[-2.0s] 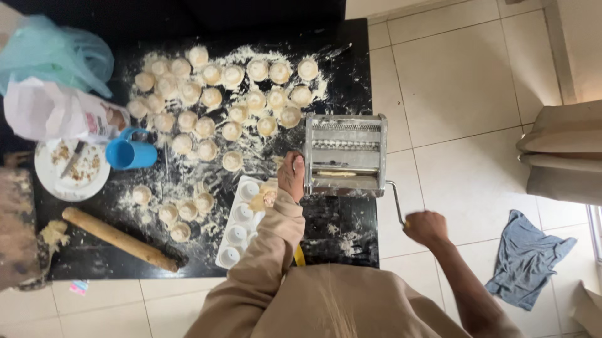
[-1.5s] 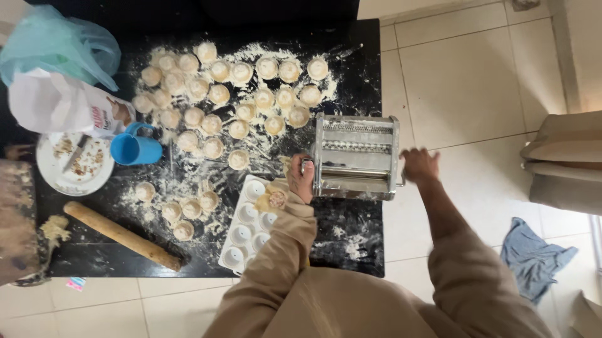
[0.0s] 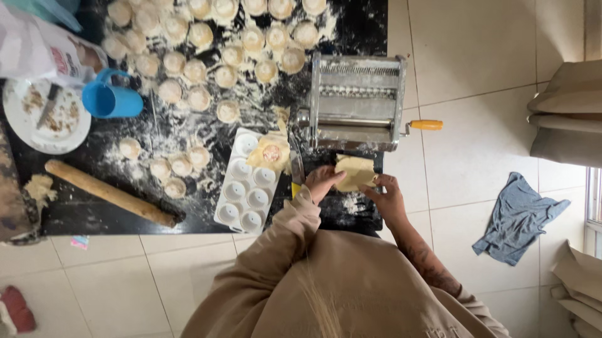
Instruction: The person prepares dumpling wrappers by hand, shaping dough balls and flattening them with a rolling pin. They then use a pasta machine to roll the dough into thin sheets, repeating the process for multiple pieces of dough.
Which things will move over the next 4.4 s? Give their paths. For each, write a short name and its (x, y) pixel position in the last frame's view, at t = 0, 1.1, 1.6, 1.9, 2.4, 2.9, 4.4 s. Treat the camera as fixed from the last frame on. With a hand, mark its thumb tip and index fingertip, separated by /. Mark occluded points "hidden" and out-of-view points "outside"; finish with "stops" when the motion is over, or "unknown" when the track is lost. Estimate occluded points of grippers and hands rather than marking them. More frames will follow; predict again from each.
pale yellow dough sheet: (355, 173) (349, 189) (331, 172) (323, 181) (316, 187) stops
left hand: (342, 173)/(341, 174) (335, 188)/(328, 171) (319, 160)/(306, 147) (322, 179)/(294, 158) (139, 168)/(127, 153) (72, 188)/(69, 178) (284, 197)/(284, 189)
right hand: (363, 189)/(371, 183) (366, 189)/(366, 189) (353, 190)/(363, 170) (344, 187)/(345, 177) (33, 74)/(11, 62) (95, 16)/(92, 6) (341, 154)/(330, 149)

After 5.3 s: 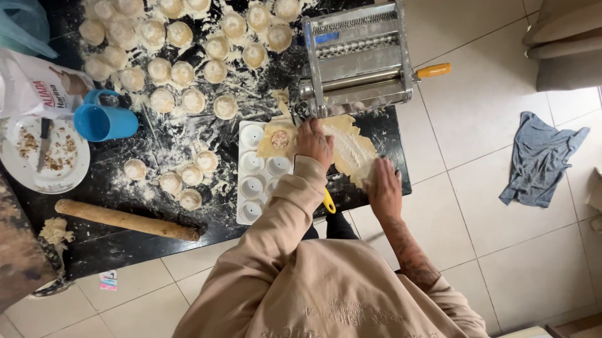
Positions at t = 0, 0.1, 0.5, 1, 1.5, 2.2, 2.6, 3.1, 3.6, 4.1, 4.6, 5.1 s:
pale yellow dough sheet: (351, 150) (352, 150) (353, 158) (357, 148) (350, 145) (343, 148) (338, 148) (348, 150) (361, 158) (354, 157) (366, 159) (380, 154)
left hand: (333, 137)/(317, 118) (334, 136)/(317, 118) (339, 135)/(333, 127) (314, 145)/(324, 140) (319, 146)/(317, 125) (364, 163)/(363, 162) (330, 158)/(338, 155) (377, 183)/(379, 161) (310, 167)/(302, 149) (328, 151)/(318, 128) (341, 148)/(331, 137) (361, 137)/(365, 114)
right hand: (366, 182)/(376, 160) (367, 178)/(384, 155) (367, 169)/(379, 164) (364, 177)/(361, 163) (374, 163)/(381, 142) (377, 163)/(366, 161) (354, 154)/(387, 131) (410, 114)/(407, 127) (311, 159)/(323, 125) (353, 173)/(362, 149) (338, 184)/(361, 156) (394, 151)/(381, 139)

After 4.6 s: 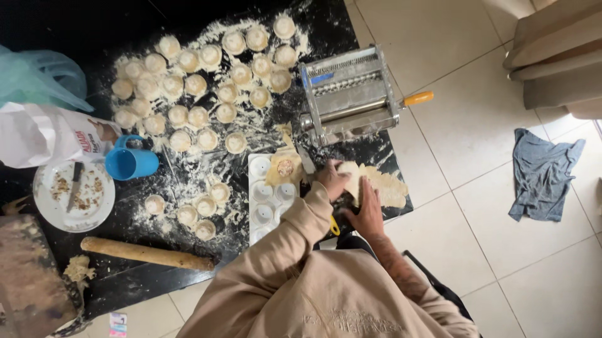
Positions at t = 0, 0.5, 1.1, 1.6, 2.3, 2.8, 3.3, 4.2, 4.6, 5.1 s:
pale yellow dough sheet: (372, 184) (383, 177) (373, 87) (372, 50) (374, 63) (372, 68) (371, 64) (364, 64) (361, 73) (364, 87)
pasta machine crank with orange handle: (416, 99) (416, 99) (416, 99) (416, 99) (416, 99) (429, 153) (451, 83) (461, 121) (411, 115) (460, 123)
left hand: (348, 175)/(338, 166) (364, 162)/(367, 143) (374, 101)/(372, 78) (363, 84)/(363, 68) (365, 75)/(372, 64) (364, 79)/(368, 65) (362, 66)/(366, 59) (350, 58)/(357, 63) (342, 58)/(347, 72) (343, 69)/(344, 88)
right hand: (346, 209)/(366, 181) (396, 175)/(383, 164) (391, 79)/(374, 56) (387, 30)/(378, 38) (434, 63)/(425, 59) (438, 162)/(445, 158) (469, 63)/(473, 68) (474, 111)/(478, 115) (410, 102)/(415, 102) (474, 110)/(482, 116)

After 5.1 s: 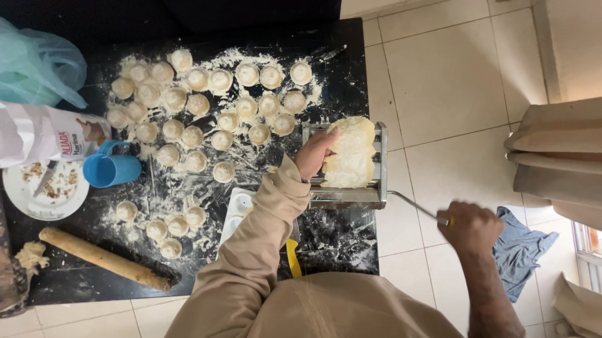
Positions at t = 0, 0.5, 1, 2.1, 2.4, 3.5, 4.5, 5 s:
pale yellow dough sheet: (350, 152) (344, 152) (352, 157) (350, 160) (351, 169) (352, 167) (355, 170) (355, 171)
pasta machine crank with orange handle: (431, 215) (391, 190) (436, 201) (424, 219) (432, 188) (425, 215) (400, 215) (427, 163)
left hand: (333, 129)/(331, 145) (334, 138)/(338, 149) (341, 148)/(324, 160) (339, 164)/(324, 165) (342, 154)/(338, 142) (338, 179)/(337, 153) (343, 175)/(332, 165) (340, 170)/(333, 165)
right hand: (447, 209)/(451, 217) (398, 186)/(400, 194) (454, 192)/(458, 201) (431, 226)/(440, 228) (448, 174)/(452, 181) (432, 220)/(440, 223) (405, 228)/(409, 230) (444, 154)/(450, 159)

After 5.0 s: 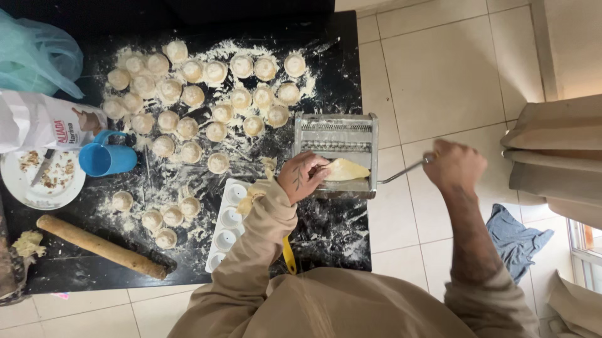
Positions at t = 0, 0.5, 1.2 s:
pasta machine crank with orange handle: (418, 163) (384, 187) (404, 150)
left hand: (330, 168)/(323, 163) (312, 151)/(317, 145) (315, 159)/(321, 150)
right hand: (435, 155)/(440, 160) (390, 191)/(389, 191) (415, 135)/(420, 136)

